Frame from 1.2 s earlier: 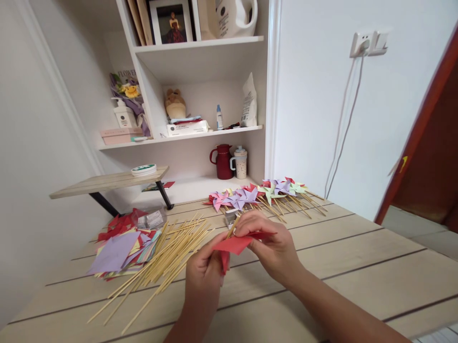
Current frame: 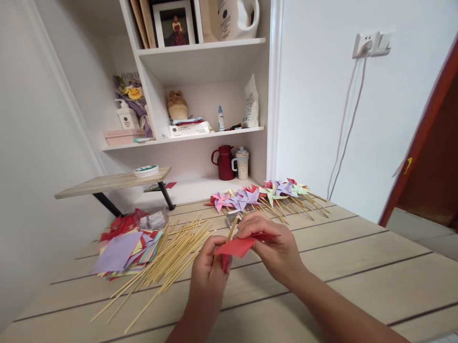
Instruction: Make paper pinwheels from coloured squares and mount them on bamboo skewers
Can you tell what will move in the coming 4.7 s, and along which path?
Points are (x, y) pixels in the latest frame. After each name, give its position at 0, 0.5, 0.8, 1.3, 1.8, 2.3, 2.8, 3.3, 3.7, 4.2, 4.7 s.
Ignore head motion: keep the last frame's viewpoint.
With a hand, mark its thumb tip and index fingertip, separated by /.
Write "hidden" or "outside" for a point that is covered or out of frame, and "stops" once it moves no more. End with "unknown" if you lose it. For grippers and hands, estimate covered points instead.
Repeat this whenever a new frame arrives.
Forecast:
red paper pinwheel on a bamboo skewer: (238, 246) (235, 249) (236, 248) (235, 248) (236, 251) (237, 252) (237, 250) (238, 248) (239, 257) (238, 262) (231, 253)
left hand: (229, 245)/(232, 248) (230, 246)/(237, 247) (228, 246)/(237, 246) (225, 250)/(234, 244) (220, 253)/(231, 240) (219, 253)/(230, 241) (224, 255)/(230, 249) (216, 255)/(227, 248) (219, 260)/(226, 246) (220, 259)/(230, 243) (214, 253)/(223, 241)
right hand: (242, 237)/(239, 241) (241, 240)/(237, 243) (241, 239)/(238, 243) (241, 240)/(238, 244) (240, 242)/(238, 245) (239, 243)/(238, 246) (239, 242)/(240, 247) (240, 247)/(243, 223) (240, 250)/(242, 248) (242, 248)/(240, 245) (236, 255)/(247, 208)

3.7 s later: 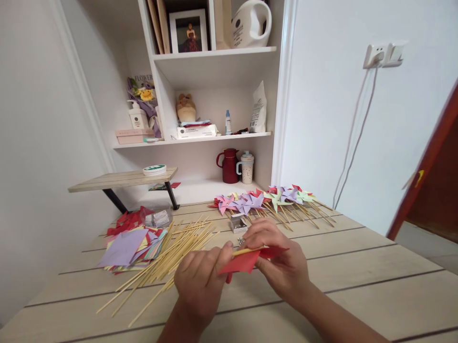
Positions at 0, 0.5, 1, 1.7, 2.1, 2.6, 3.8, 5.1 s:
red paper pinwheel on a bamboo skewer: (245, 259) (244, 263) (237, 255) (250, 260) (246, 251) (221, 224) (208, 218) (206, 220)
left hand: (225, 260)/(233, 247) (226, 259)/(237, 245) (221, 254)/(229, 242) (230, 255)/(240, 246) (226, 251)/(238, 245) (223, 237)/(225, 234) (227, 238)/(231, 242) (220, 235)/(218, 240)
right hand: (246, 252)/(249, 250) (248, 250)/(248, 247) (242, 257)/(255, 211) (252, 246)/(250, 251) (244, 241)/(249, 246) (259, 211)/(253, 203) (214, 258)/(222, 264) (217, 257)/(226, 263)

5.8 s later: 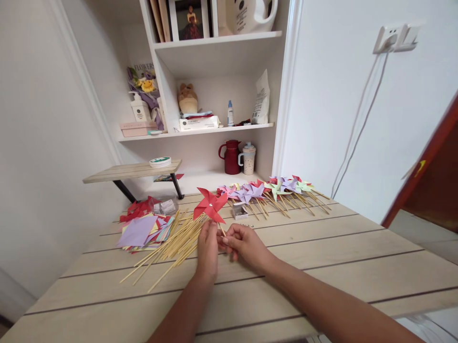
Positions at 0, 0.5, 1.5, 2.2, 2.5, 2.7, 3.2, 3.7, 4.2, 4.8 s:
red paper pinwheel on a bamboo skewer: (210, 205) (211, 205) (213, 203) (222, 192) (243, 172) (262, 161) (278, 180) (278, 179) (277, 182) (278, 185)
left hand: (217, 222)/(220, 225) (220, 218)/(222, 224) (216, 217)/(220, 227) (219, 219)/(221, 218) (232, 228)/(234, 233) (233, 231)/(235, 235) (242, 243)/(243, 254) (242, 250)/(243, 260) stops
right hand: (221, 238)/(228, 243) (221, 238)/(228, 243) (220, 237)/(227, 243) (228, 224)/(234, 230) (247, 202)/(251, 208) (270, 190)/(270, 197) (291, 199)/(290, 204) (291, 200)/(289, 207) (292, 200)/(291, 206) (293, 201)/(292, 206)

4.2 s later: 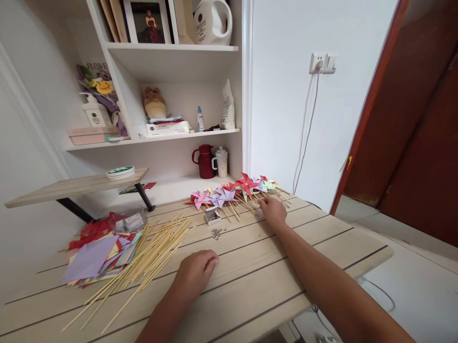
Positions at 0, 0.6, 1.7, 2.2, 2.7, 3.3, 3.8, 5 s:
red paper pinwheel on a bamboo skewer: (245, 185) (247, 187) (242, 192) stops
purple paper square: (89, 259) (89, 259) (89, 259) (89, 259) (89, 259) (96, 253) (91, 250) (98, 248)
left hand: (215, 260)/(219, 268) (215, 262)/(220, 266) (215, 263)/(220, 266) (215, 261)/(219, 268) (207, 254)/(212, 256) (109, 262)/(108, 252) (98, 261)/(109, 248) (99, 262)/(107, 265)
right hand: (260, 201)/(259, 206) (261, 201)/(261, 206) (251, 204)/(255, 211) (259, 195)/(256, 196) (212, 250)/(211, 254) (212, 250)/(215, 257) (213, 250)/(216, 259) (215, 250)/(212, 255)

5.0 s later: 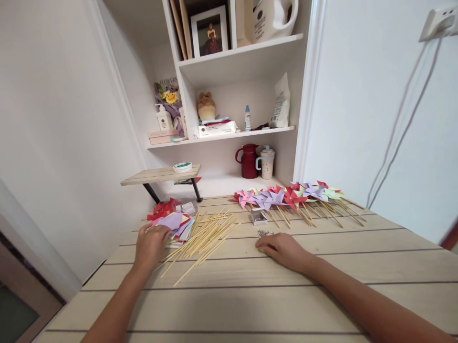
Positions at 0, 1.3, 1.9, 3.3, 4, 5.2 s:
purple paper square: (169, 221) (175, 218) (171, 219) (225, 215) (253, 238) (243, 232)
left hand: (169, 231)/(173, 235) (175, 225)/(174, 213) (171, 228)/(168, 215) (218, 227)/(222, 227) (251, 256)/(250, 232) (228, 235)/(233, 233)
right hand: (262, 247)/(258, 252) (263, 249)/(258, 251) (263, 249)/(257, 251) (257, 224)/(247, 238) (254, 241)/(251, 236) (253, 245)/(253, 243)

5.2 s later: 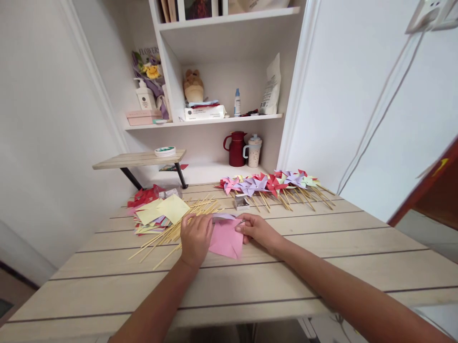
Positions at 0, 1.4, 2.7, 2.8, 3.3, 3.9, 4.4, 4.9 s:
purple paper square: (224, 217) (239, 216) (243, 209) (241, 210) (245, 197) (237, 215) (228, 211) (227, 210)
pink paper square: (226, 239) (222, 271) stops
pale yellow paper square: (173, 208) (172, 209) (155, 208) stops
left hand: (209, 221)/(215, 218) (157, 203)/(148, 202) unknown
right hand: (233, 228)/(234, 227) (243, 215)/(245, 221) (245, 209)/(249, 220) (246, 208)/(249, 216) (257, 202)/(255, 201) (249, 213)/(246, 218) (252, 208)/(249, 202) (251, 209)/(245, 201)

